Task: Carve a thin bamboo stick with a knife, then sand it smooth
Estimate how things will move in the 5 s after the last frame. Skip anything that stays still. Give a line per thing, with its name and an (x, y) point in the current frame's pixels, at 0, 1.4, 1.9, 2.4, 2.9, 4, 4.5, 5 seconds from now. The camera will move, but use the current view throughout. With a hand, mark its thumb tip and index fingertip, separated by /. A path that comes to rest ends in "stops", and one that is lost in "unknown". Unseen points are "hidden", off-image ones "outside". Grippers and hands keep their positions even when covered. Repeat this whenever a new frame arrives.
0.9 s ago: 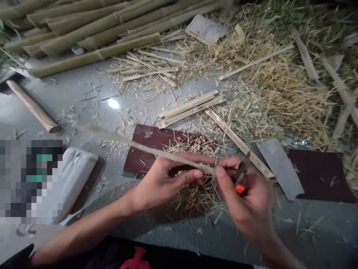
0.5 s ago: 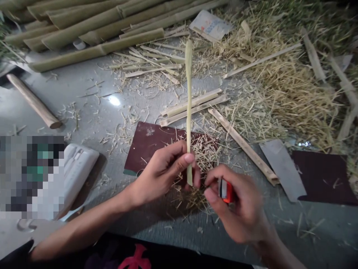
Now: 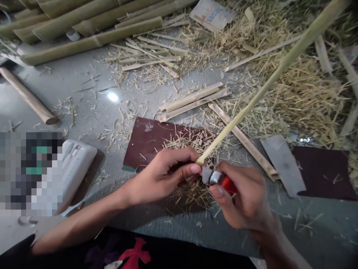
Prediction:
thin bamboo stick: (253, 103) (255, 120) (257, 122) (218, 135) (228, 122) (218, 129) (223, 127) (224, 129)
orange utility knife: (224, 182) (230, 178) (235, 171) (227, 174) (223, 172) (218, 172) (235, 169) (251, 166)
left hand: (207, 168)/(199, 178) (204, 170)/(194, 188) (203, 170)/(191, 189) (211, 177)/(207, 192) (208, 171)/(198, 173) (209, 167)/(180, 177) (204, 162)/(196, 178) (201, 161)/(200, 176)
right hand: (211, 187)/(219, 191) (213, 181)/(229, 185) (214, 172)/(230, 177) (206, 174)/(224, 180) (203, 173)/(222, 178) (200, 167)/(218, 176) (214, 164)/(230, 173) (232, 162)/(247, 180)

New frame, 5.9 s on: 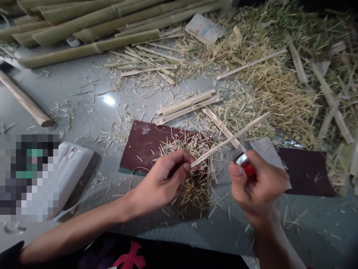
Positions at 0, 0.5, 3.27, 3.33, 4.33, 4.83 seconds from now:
thin bamboo stick: (228, 140) (220, 142) hidden hidden (168, 135) (174, 122)
orange utility knife: (245, 164) (216, 176) hidden hidden (217, 203) (218, 198)
left hand: (192, 164)/(193, 173) (194, 167)/(195, 171) (159, 164)/(178, 179) (174, 172)/(191, 181) (187, 159)/(195, 161) (199, 175)/(196, 174)
right hand: (226, 164)/(237, 174) (199, 177)/(214, 180) unknown

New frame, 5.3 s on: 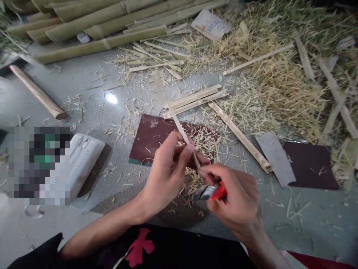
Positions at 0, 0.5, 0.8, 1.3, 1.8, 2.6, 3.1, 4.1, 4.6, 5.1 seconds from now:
thin bamboo stick: (179, 126) (224, 112) (241, 108) (268, 121) (250, 117) (224, 117) (245, 104) (239, 125) (233, 129) (241, 114)
orange utility knife: (217, 191) (235, 187) (226, 179) (222, 176) (220, 173) (225, 168) (222, 177) (217, 171) (227, 164) (221, 172)
left hand: (196, 143)/(197, 148) (201, 156)/(212, 153) (200, 161)/(214, 162) (205, 179)/(203, 186) (211, 174)/(194, 179) (202, 162)/(187, 176) (197, 167)/(201, 178) (191, 168)/(181, 179) (203, 165)/(188, 179) (198, 167)/(197, 182)
right hand: (212, 178)/(201, 177) (217, 191)/(231, 194) (206, 181)/(227, 189) (203, 177)/(218, 182) (206, 171)/(220, 179) (206, 165)/(222, 174) (202, 178)/(225, 184) (201, 168)/(221, 178) (205, 163)/(225, 172) (202, 173)/(224, 178)

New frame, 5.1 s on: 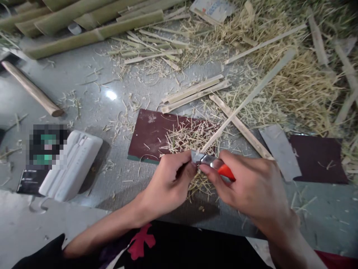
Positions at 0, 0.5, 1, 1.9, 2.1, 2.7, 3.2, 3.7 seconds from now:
thin bamboo stick: (244, 105) (255, 106) (234, 114) (217, 105) (235, 109) (234, 118) (221, 120) (221, 113)
left hand: (197, 163)/(196, 178) (215, 177)/(208, 177) (210, 165)/(199, 176) (198, 159)/(195, 176) (199, 164)/(197, 179) (215, 165)/(190, 177) (205, 159)/(182, 174) (208, 159)/(195, 169)
right hand: (201, 170)/(224, 174) (202, 168)/(222, 174) (199, 164)/(221, 171) (200, 168)/(221, 173) (200, 168)/(219, 173) (202, 163)/(224, 173) (200, 159)/(223, 169) (203, 160)/(221, 165)

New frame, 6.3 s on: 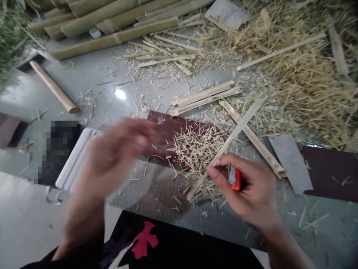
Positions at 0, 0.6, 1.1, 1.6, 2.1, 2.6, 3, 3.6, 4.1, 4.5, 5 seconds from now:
thin bamboo stick: (227, 145) (236, 124) (236, 124) (251, 126) (241, 126) (233, 125) (229, 126) (215, 121) (239, 128) (239, 130) (227, 126)
orange utility knife: (234, 177) (229, 169) (225, 170) (225, 169) (224, 169) (223, 169) (223, 168) (234, 167) (227, 172) (225, 173) (226, 169)
left hand: (147, 140)/(155, 131) (208, 157)/(207, 174) (204, 158)/(216, 165) (209, 173)/(208, 176) (216, 172)/(196, 177) (198, 169)/(196, 175) (204, 167)/(201, 175) (214, 160)/(203, 169) (213, 180)/(204, 181) (224, 184)/(208, 190) (228, 176)/(206, 179)
right hand: (214, 173)/(218, 179) (208, 173)/(225, 178) (205, 172)/(224, 178) (207, 169)/(225, 176) (209, 167)/(226, 176) (206, 167)/(228, 175) (206, 165)/(227, 176) (213, 163)/(230, 172) (207, 172)/(227, 177) (207, 172)/(229, 179) (206, 166)/(231, 176)

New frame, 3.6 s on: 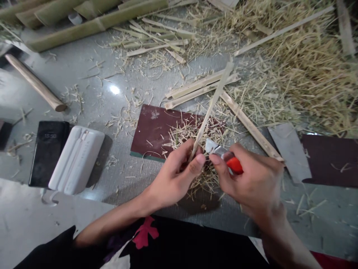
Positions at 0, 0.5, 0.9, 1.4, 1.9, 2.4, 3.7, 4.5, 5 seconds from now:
thin bamboo stick: (210, 112) (235, 119) (236, 121) (223, 117) (221, 118) (235, 120) (226, 125) (215, 117) (214, 127)
orange utility knife: (230, 161) (224, 166) (222, 166) (223, 163) (222, 163) (223, 165) (224, 163) (240, 161) (226, 168)
left hand: (210, 155)/(199, 164) (209, 175)/(200, 177) (221, 179)/(204, 185) (224, 171)/(202, 174) (219, 168)/(203, 171) (220, 172)/(200, 178) (220, 164)/(192, 175) (211, 157)/(196, 173) (214, 163)/(213, 175)
right hand: (208, 157)/(227, 165) (203, 167)/(224, 171) (203, 167)/(226, 172) (202, 161)/(228, 170) (209, 162)/(225, 169) (207, 163)/(229, 171) (205, 160)/(227, 168) (216, 154)/(235, 166) (205, 169)/(230, 173)

